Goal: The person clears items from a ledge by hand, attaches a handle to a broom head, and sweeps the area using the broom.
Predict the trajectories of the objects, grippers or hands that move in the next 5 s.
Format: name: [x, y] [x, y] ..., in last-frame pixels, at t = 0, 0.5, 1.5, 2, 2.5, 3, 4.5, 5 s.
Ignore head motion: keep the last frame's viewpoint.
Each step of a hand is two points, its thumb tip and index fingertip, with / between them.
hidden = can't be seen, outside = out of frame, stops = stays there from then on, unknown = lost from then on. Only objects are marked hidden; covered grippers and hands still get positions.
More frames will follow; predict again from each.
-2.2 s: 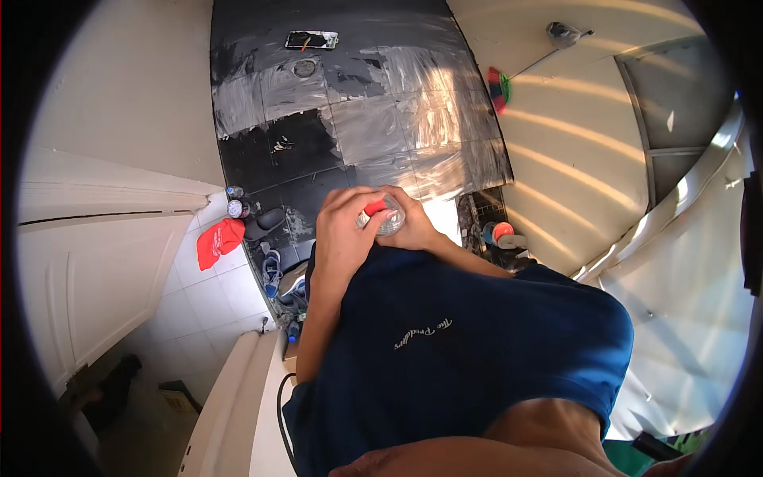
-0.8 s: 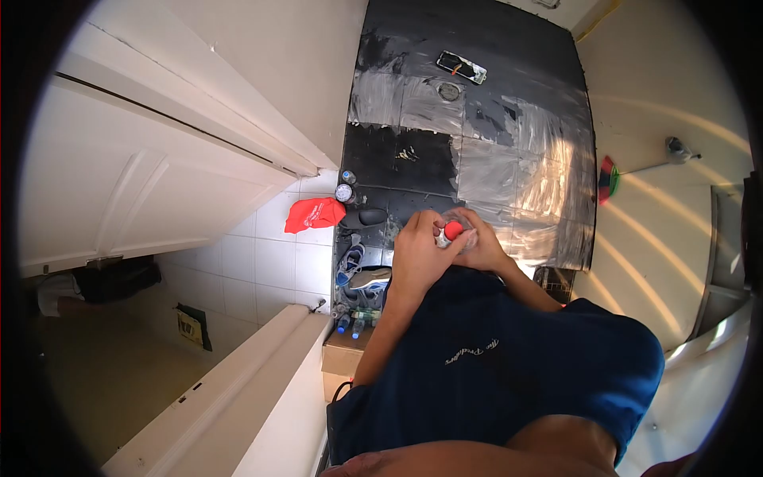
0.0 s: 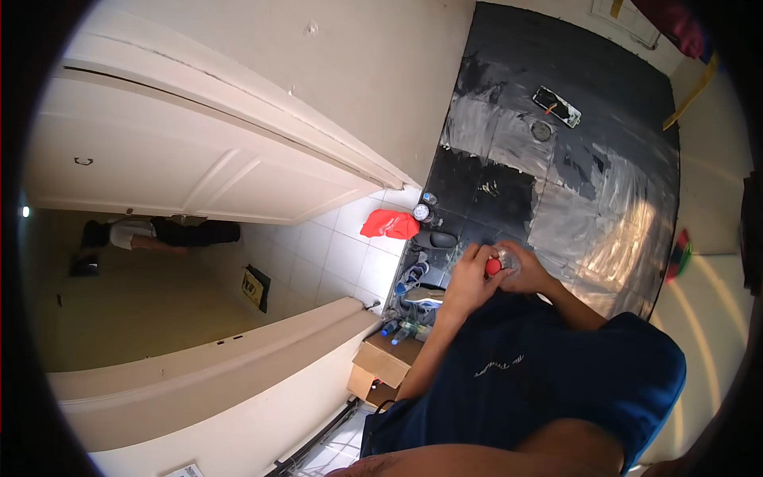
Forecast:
clear plastic bottle with red cap: [498, 265] [499, 259] [457, 226] [454, 215] stops
left hand: [505, 270]/[495, 253] [515, 261]/[505, 245] [464, 219]/[454, 216] [462, 205]/[444, 209] [462, 212]/[452, 210] [471, 233]/[469, 227] unknown
right hand: [498, 284]/[498, 246] [504, 273]/[502, 236] [490, 324]/[516, 313] [483, 320]/[508, 312] [476, 319]/[500, 314] [615, 329]/[618, 326] unknown

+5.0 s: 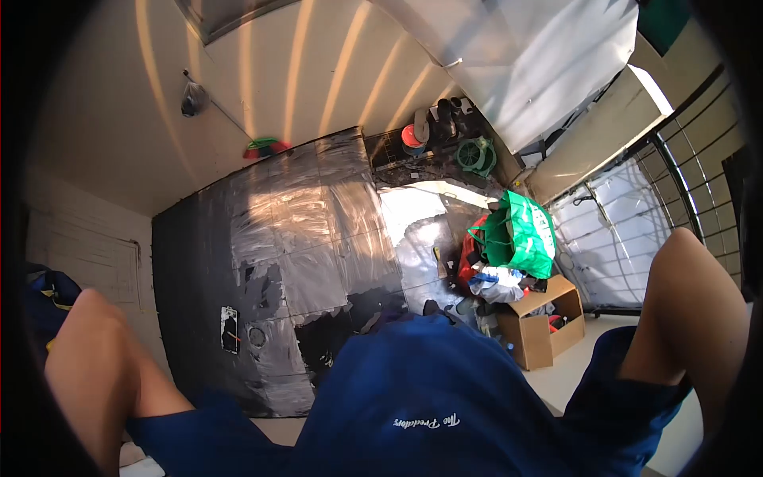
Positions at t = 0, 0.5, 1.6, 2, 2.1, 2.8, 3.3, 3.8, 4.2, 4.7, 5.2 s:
broom with green head and red-blue bristles: [261, 143] [261, 143] [261, 143] [261, 143] [261, 143] [261, 143] [261, 143] [252, 94] [254, 95] [255, 93] [266, 69]

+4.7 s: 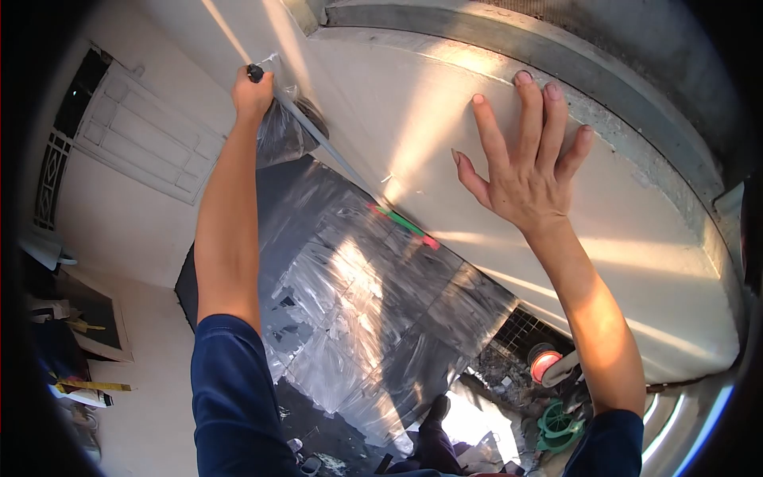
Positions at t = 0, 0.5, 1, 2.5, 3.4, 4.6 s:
broom with green head and red-blue bristles: [402, 219] [436, 243] [489, 395] [509, 406] [505, 405] [506, 390]
left hand: [269, 73]/[254, 71] [291, 111]/[280, 104] outside [462, 461]/[466, 455] [492, 406]/[496, 390] [504, 400]/[508, 397]
right hand: [468, 152]/[480, 95] [471, 151]/[491, 105] [490, 350]/[513, 338] [492, 464]/[496, 461] [489, 464]/[494, 462] [487, 458]/[489, 453]

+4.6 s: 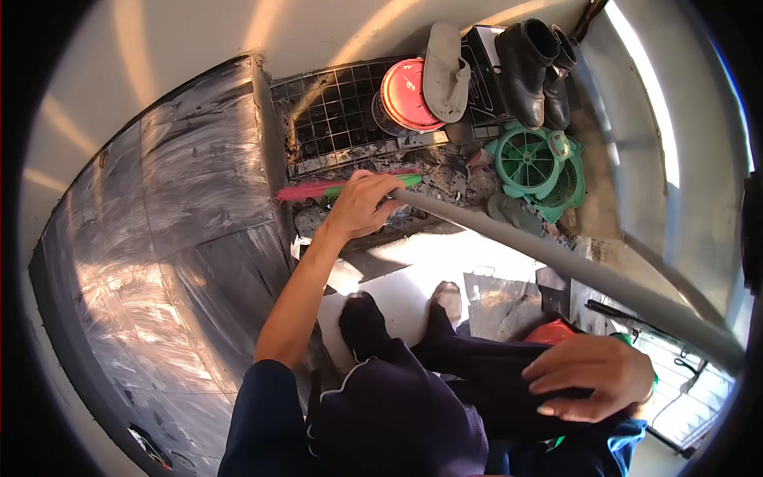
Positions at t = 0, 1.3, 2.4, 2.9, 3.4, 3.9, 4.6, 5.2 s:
broom with green head and red-blue bristles: [376, 184] [370, 287] [376, 296] [381, 301] [381, 303] [383, 305] [390, 302] [382, 306]
dirty grey-white plastic panel: [459, 191] [459, 191] [453, 217] [468, 210] [464, 217] [466, 219] [460, 208] [386, 51]
left hand: [401, 206]/[400, 191] [310, 268]/[318, 280] [338, 290]/[335, 298] [343, 292]/[339, 299] [348, 301]/[344, 308] [352, 305]/[347, 310] [363, 298]/[359, 307] [364, 307]/[359, 315]
right hand: [550, 401]/[544, 385] [455, 194]/[452, 193] [480, 218]/[483, 214] [485, 217]/[486, 214] [488, 221]/[489, 221] [491, 224]/[494, 223] [512, 232]/[517, 228] [436, 46]/[434, 53]

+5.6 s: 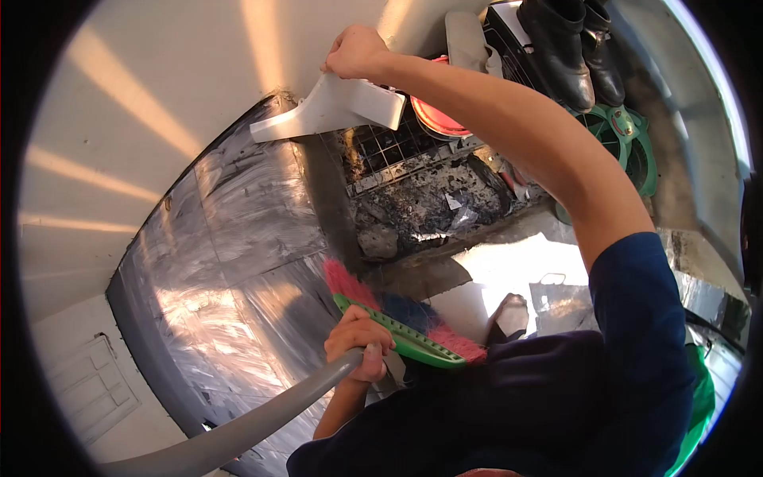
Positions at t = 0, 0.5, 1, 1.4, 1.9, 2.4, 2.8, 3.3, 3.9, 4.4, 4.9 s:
broom with green head and red-blue bristles: [393, 339] [413, 335] [418, 332] [411, 329] [398, 315] [396, 310] [391, 315] [407, 327] [427, 322] [432, 319] [427, 335]
dirty grey-white plastic panel: [334, 107] [330, 96] [344, 148] [344, 148] [337, 149] [337, 102] [363, 61] [427, 34] stops
green Bulbasaur fan housing: [620, 148] [620, 148] [620, 148] [620, 148] [620, 148] [620, 148] [620, 148] [620, 148] [620, 148] [610, 152] [618, 169]
thin grey power cord with plug: hidden hidden [457, 209] [415, 180] stops
left hand: [376, 343]/[377, 345] [361, 343]/[368, 344] [368, 335]/[374, 336] [379, 336]/[380, 340] [368, 330]/[371, 338] [368, 325]/[371, 333] [366, 328]/[369, 336] [360, 342]/[367, 342] [377, 321]/[380, 329] [397, 319]/[395, 323] [389, 335]/[388, 341]
right hand: [327, 64]/[336, 61] [373, 92]/[376, 80] [444, 230]/[442, 219] [376, 191]/[376, 197] [385, 160]/[378, 164] [389, 102]/[384, 101] [403, 28]/[402, 29] [460, 42]/[465, 28] [619, 156]/[641, 152] [629, 168]/[644, 168] [636, 185]/[653, 176]

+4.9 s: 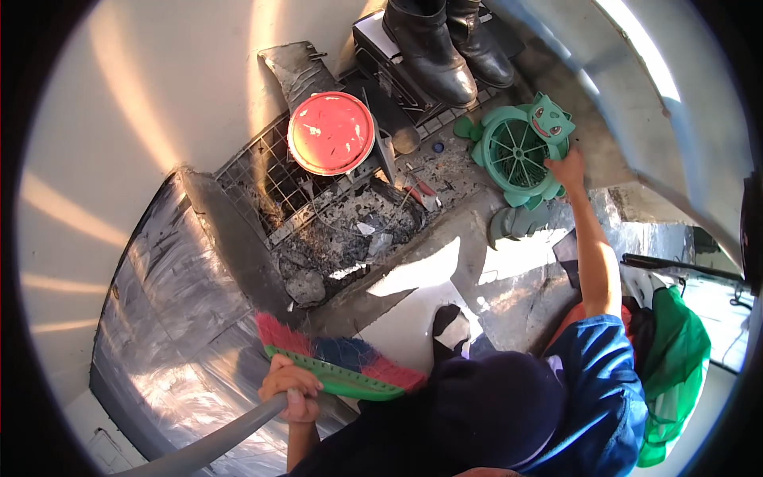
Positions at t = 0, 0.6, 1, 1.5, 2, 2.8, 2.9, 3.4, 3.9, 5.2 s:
broom with green head and red-blue bristles: [331, 380] [326, 383] [325, 383] [322, 389] [305, 413] [276, 391] [277, 387] [274, 385] [281, 391] [300, 397]
green Bulbasaur fan housing: [522, 150] [549, 150] [576, 140] [586, 126] [172, 129] [211, 168] [219, 170] [226, 185] [226, 176] [222, 181]
thin grey power cord with plug: [322, 223] [322, 223] [322, 223] [322, 223] [322, 223] [322, 223] [322, 223] [322, 223] [322, 223] [308, 158]
left hand: [292, 389]/[301, 391] [288, 391]/[297, 393] [296, 391]/[304, 392] [294, 395]/[304, 395] [287, 419]/[294, 418] [258, 407]/[272, 408] [260, 403]/[272, 406] [254, 406]/[268, 406] [264, 407]/[274, 409] [273, 413]/[284, 412]
right hand: [549, 159]/[567, 143] [577, 163]/[594, 154] [612, 159]/[629, 154] [658, 157]/[677, 134] [212, 78]/[205, 33] [227, 153]/[210, 131] [234, 157]/[218, 136] [251, 168]/[220, 151] [241, 155]/[233, 131] [313, 170]/[323, 175]

